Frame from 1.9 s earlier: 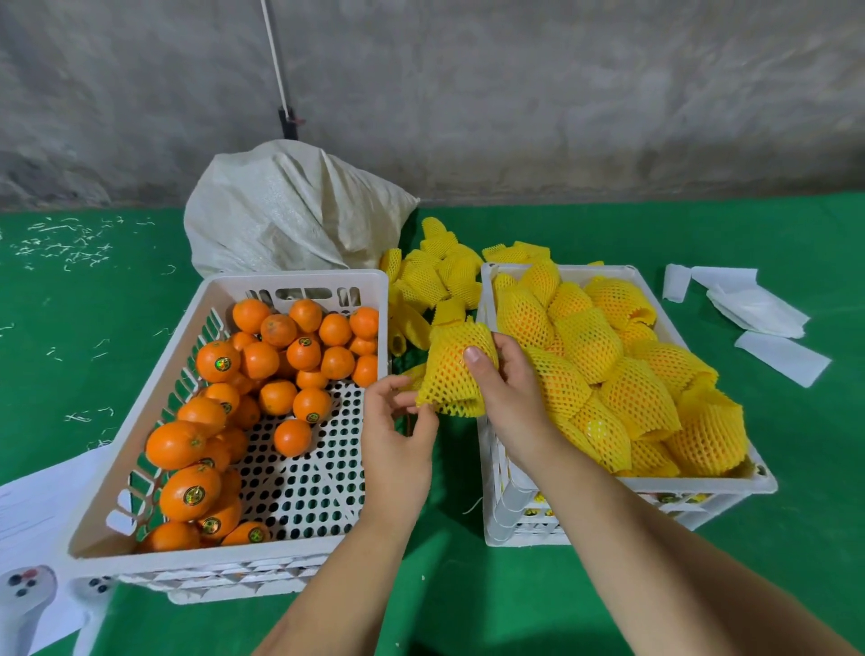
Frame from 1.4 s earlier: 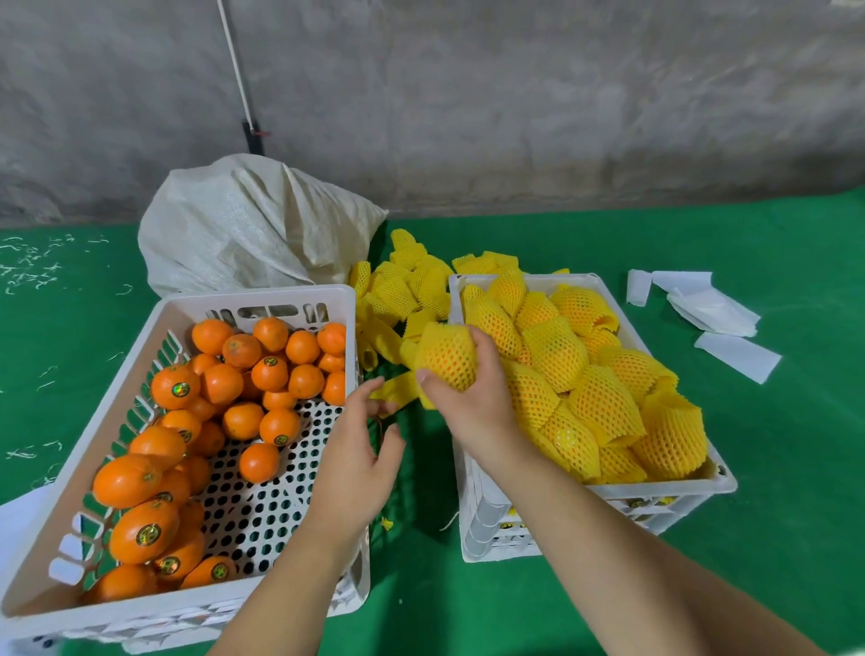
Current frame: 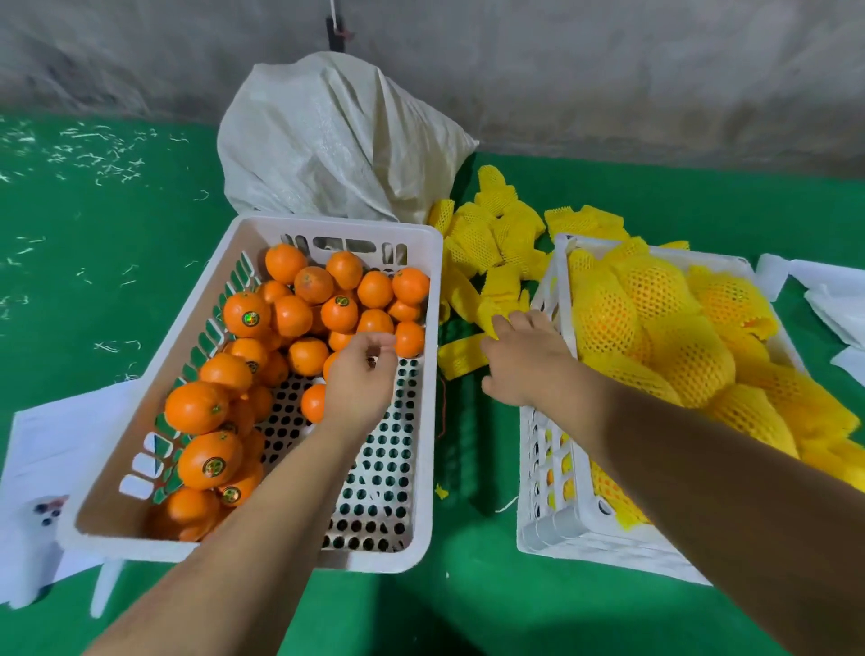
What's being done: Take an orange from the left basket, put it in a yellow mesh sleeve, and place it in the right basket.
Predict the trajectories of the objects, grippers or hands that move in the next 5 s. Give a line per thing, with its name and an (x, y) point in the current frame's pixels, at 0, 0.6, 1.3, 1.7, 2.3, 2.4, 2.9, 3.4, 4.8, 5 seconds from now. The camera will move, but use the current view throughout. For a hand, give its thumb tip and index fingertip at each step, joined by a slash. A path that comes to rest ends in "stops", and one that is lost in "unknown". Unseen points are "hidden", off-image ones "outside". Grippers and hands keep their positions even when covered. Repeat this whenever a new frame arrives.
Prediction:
orange: (376, 325) (382, 331) (393, 341) (471, 414) (475, 416) (469, 401) (455, 383) (491, 389) (467, 381) (468, 380)
yellow mesh sleeve: (464, 356) (455, 349) (476, 335) (520, 363) (508, 355) (495, 354) (477, 359) (484, 363) (468, 369) (465, 372)
left hand: (389, 344)/(397, 340) (391, 345)/(405, 299) (403, 323)/(392, 319) (496, 418)/(468, 375) (504, 412)/(462, 375) (503, 398)/(449, 341) (479, 393)/(440, 344) (504, 407)/(462, 360) (488, 388)/(440, 353) (486, 400)/(434, 361)
right hand: (482, 374)/(488, 342) (480, 359)/(477, 344) (462, 362)/(479, 318) (511, 371)/(508, 342) (505, 376)/(531, 323) (501, 377)/(512, 345) (504, 383)/(494, 381) (521, 384)/(515, 359) (502, 387)/(500, 360) (488, 394)/(478, 378)

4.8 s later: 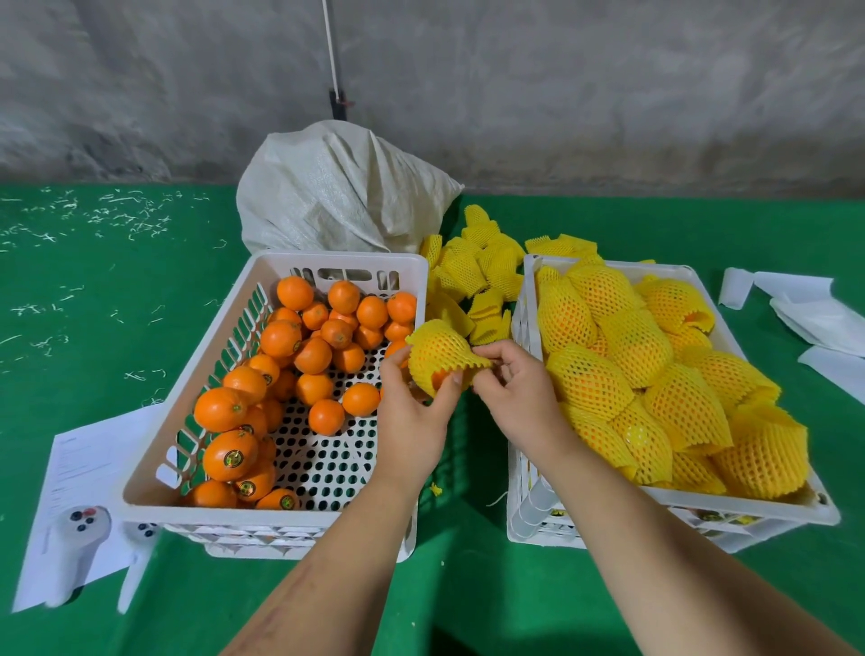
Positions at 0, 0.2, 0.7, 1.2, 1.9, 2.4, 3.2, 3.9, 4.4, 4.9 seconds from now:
orange: (441, 365) (442, 366) (444, 364) (456, 363) (468, 350) (514, 321) (659, 327) hidden hidden (680, 329)
yellow mesh sleeve: (441, 354) (440, 359) (441, 359) (454, 358) (465, 349) (510, 320) (659, 324) hidden hidden (680, 329)
orange: (326, 417) (326, 417) (326, 417) (326, 417) (326, 417) (326, 417) (326, 417) (326, 417) (336, 425) (446, 375)
yellow mesh sleeve: hidden hidden hidden hidden hidden (439, 359) (439, 359) (439, 359) (439, 355) (461, 346)
left hand: (457, 369)/(420, 346) (459, 383)/(415, 354) (449, 393)/(413, 344) (454, 387)/(428, 337) (459, 409)/(464, 385) (448, 376)/(453, 367) (446, 381)/(455, 375) (344, 447)/(349, 395) (345, 432)/(327, 406) (452, 359)/(455, 359)
right hand: (472, 373)/(471, 353) (463, 381)/(455, 370) (454, 389)/(454, 345) (448, 388)/(465, 330) (466, 394)/(485, 322) (493, 328)/(523, 284) (612, 317)/(656, 300) (457, 395)/(445, 381) (438, 377)/(440, 380) (476, 363)/(476, 324)

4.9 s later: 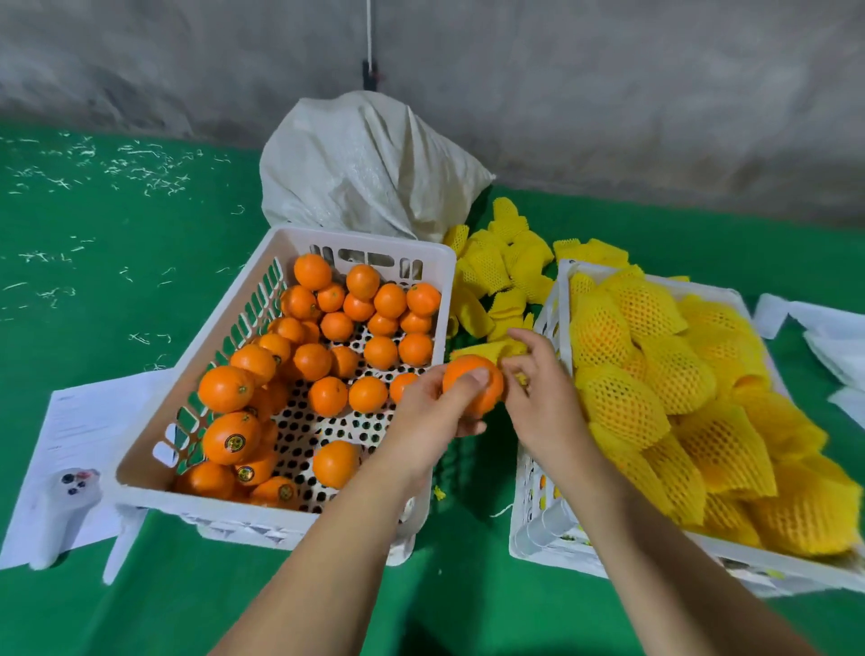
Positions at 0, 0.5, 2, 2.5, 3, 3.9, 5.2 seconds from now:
orange: (473, 384) (489, 412) (476, 391) (485, 395) (509, 385) (497, 387) (692, 410)
yellow mesh sleeve: (489, 353) (474, 352) (487, 354) (500, 368) (503, 369) (495, 374) (688, 399)
left hand: (484, 370)/(483, 366) (500, 404)/(502, 378) (510, 406)/(463, 366) (507, 402)/(472, 359) (516, 412)/(487, 362) (511, 403)/(476, 353) (504, 413)/(485, 356)
right hand: (502, 372)/(508, 331) (502, 369)/(494, 357) (504, 406)/(509, 380) (521, 406)/(517, 395) (540, 385)/(527, 356) (514, 397)/(527, 367) (663, 421)/(744, 369)

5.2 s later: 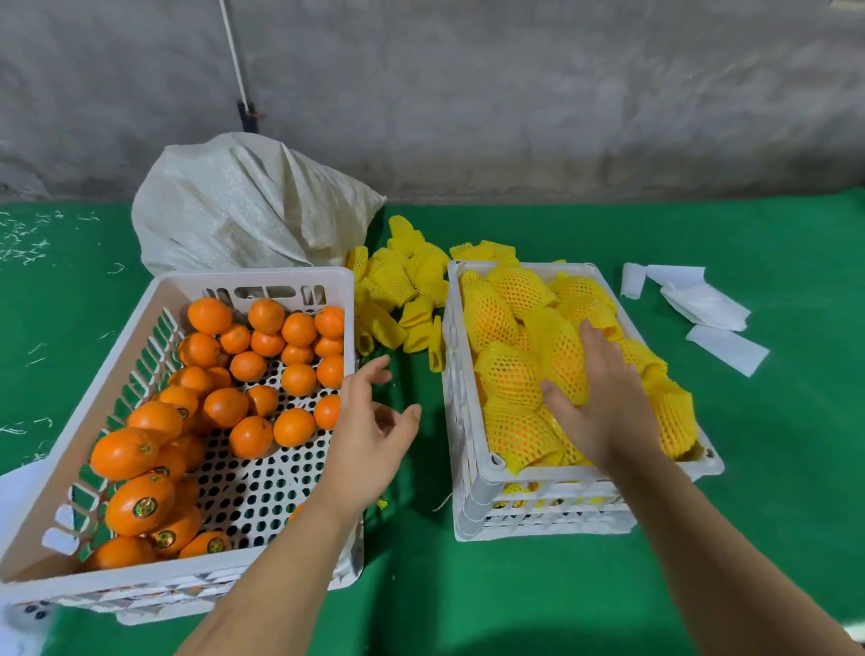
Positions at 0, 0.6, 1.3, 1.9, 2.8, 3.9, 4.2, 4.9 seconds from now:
orange: (330, 413) (330, 413) (330, 413) (336, 412) (370, 381) (397, 414) (391, 394) (396, 384)
yellow mesh sleeve: (435, 344) (435, 344) (435, 344) (433, 352) (404, 356) (401, 355) (404, 365) (408, 349)
left hand: (414, 405)/(387, 358) (408, 409)/(407, 379) (339, 426)/(344, 391) (340, 421)/(335, 398) (390, 382)/(369, 366) (407, 420)/(408, 390) (418, 401)/(389, 366) (414, 397)/(379, 346)
right hand: (543, 379)/(594, 322) (517, 379)/(560, 322) (422, 396)/(423, 371) (405, 363)/(425, 360) (420, 367)/(412, 370) (413, 378)/(407, 382) (426, 374)/(420, 358) (423, 382)/(415, 369)

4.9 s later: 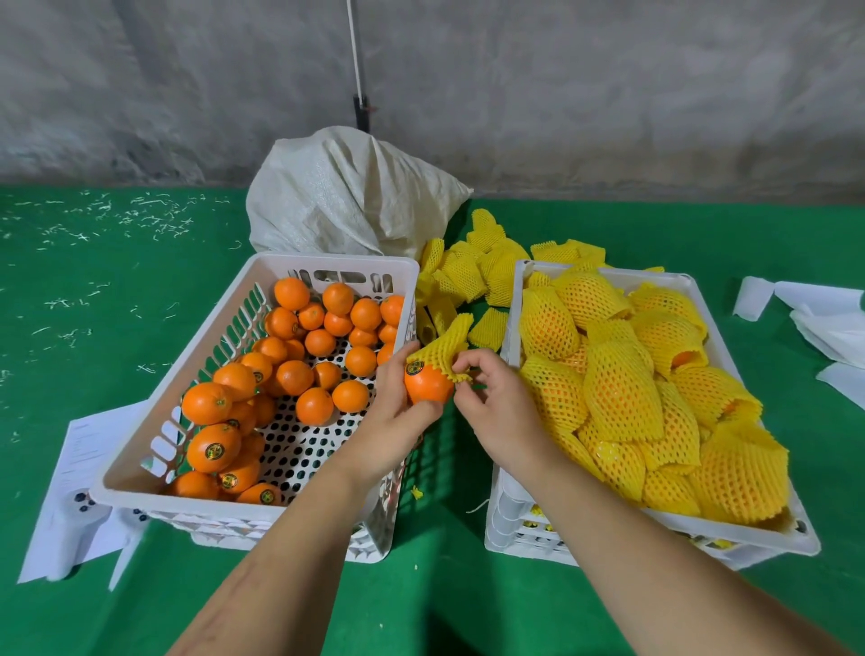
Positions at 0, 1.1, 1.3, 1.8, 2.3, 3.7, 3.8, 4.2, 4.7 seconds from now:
orange: (428, 380) (434, 381) (437, 385) (431, 382) (424, 378) (461, 361) (451, 356) (421, 368) (432, 373)
yellow mesh sleeve: (445, 348) (434, 366) (437, 369) (433, 362) (428, 360) (455, 354) (447, 352) (417, 368) (429, 373)
left hand: (444, 397)/(421, 340) (448, 388)/(423, 360) (454, 398)/(428, 351) (451, 395)/(411, 360) (444, 385)/(395, 340) (460, 409)/(442, 374) (448, 390)/(422, 355) (437, 380)/(393, 340) (443, 384)/(420, 356)
right hand: (457, 383)/(451, 369) (461, 372)/(460, 355) (464, 373)/(457, 361) (466, 367)/(461, 356) (456, 383)/(451, 374) (456, 362)/(484, 316) (451, 379)/(476, 316) (451, 377)/(455, 356) (471, 357)/(469, 343)

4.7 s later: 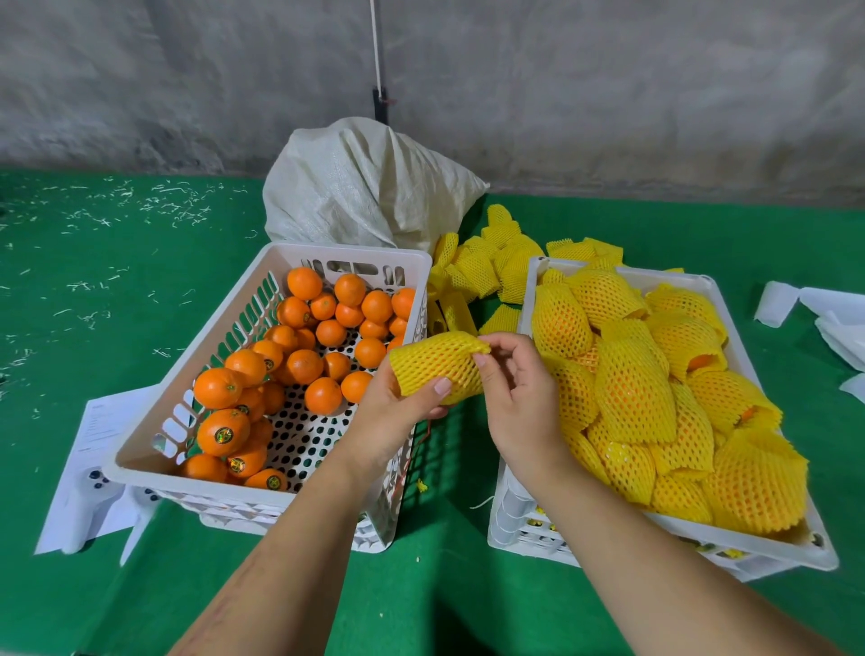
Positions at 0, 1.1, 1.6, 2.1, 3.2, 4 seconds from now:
orange: (441, 367) (693, 222) (626, 275) (638, 277) stops
yellow mesh sleeve: (438, 367) (685, 222) (622, 272) (638, 276) stops
orange: (357, 387) (357, 387) (357, 387) hidden (372, 338) (399, 413)
yellow mesh sleeve: hidden (454, 354) (454, 354) (454, 354) (431, 333) (440, 373)
left hand: (451, 378)/(429, 349) (445, 380)/(440, 357) (443, 377)/(444, 362) (386, 343)/(396, 338) (376, 322)/(386, 340) (397, 417)/(425, 397)
right hand: (481, 352)/(479, 338) (707, 200)/(708, 196) (629, 275)/(645, 238) (465, 322)/(468, 316) (430, 309)/(435, 327) (439, 391)/(441, 384)

